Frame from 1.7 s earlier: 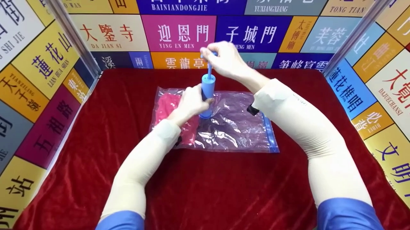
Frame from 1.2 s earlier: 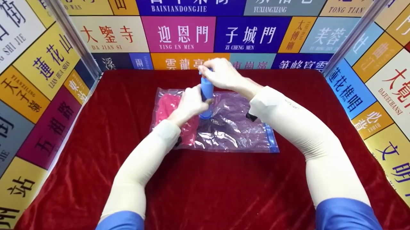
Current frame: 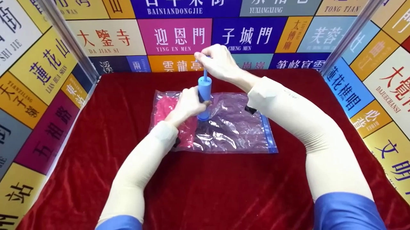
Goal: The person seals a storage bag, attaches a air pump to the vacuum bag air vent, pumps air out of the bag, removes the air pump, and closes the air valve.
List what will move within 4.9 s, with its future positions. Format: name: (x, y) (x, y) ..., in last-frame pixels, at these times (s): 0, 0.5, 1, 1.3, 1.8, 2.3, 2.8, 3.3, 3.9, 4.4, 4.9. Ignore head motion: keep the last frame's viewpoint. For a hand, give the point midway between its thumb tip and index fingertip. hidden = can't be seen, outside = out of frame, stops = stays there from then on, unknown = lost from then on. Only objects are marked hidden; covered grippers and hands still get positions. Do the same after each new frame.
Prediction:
right hand: (204, 59) (203, 70) (205, 72) (206, 66) (205, 64) (203, 68) (203, 74) (203, 75) (202, 70) (207, 66) (203, 72)

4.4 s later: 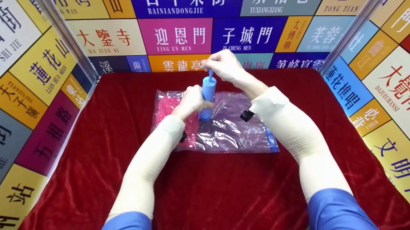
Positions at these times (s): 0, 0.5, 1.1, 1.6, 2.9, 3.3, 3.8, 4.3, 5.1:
left hand: (214, 99) (212, 98) (214, 98) (210, 104) (202, 118) stops
right hand: (209, 65) (205, 72) (206, 80) (205, 81) (211, 88) (207, 86) (206, 85) (207, 88) (205, 84)

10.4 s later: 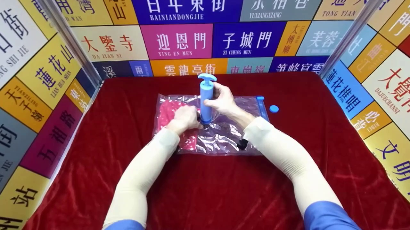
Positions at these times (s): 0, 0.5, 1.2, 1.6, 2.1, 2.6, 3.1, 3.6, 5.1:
blue hand air pump: (206, 100) (207, 100) (207, 97) (210, 95) (220, 89) (230, 87) (238, 85) (245, 83) (280, 83)
right hand: (208, 92) (206, 91) (208, 90) (212, 86) (222, 81) (232, 79) (240, 77) (247, 74) (284, 74)

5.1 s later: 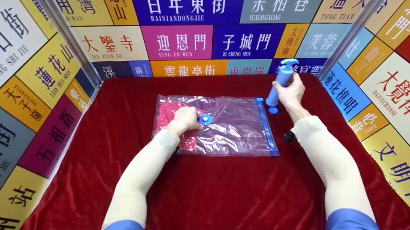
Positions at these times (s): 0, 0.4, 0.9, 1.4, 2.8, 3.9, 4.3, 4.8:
blue hand air pump: (279, 84) (293, 85) (301, 87) stops
right hand: (283, 76) (298, 77) (307, 78) (305, 80) (287, 98) (274, 106) stops

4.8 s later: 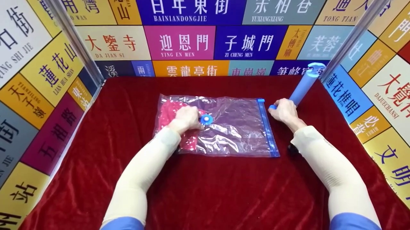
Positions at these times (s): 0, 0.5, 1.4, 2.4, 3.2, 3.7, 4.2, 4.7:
round blue valve cap: (273, 108) (267, 105) (247, 105) (225, 112) (208, 118) stops
right hand: (276, 105) (270, 102) (249, 102) (227, 108) (212, 114) (209, 116) stops

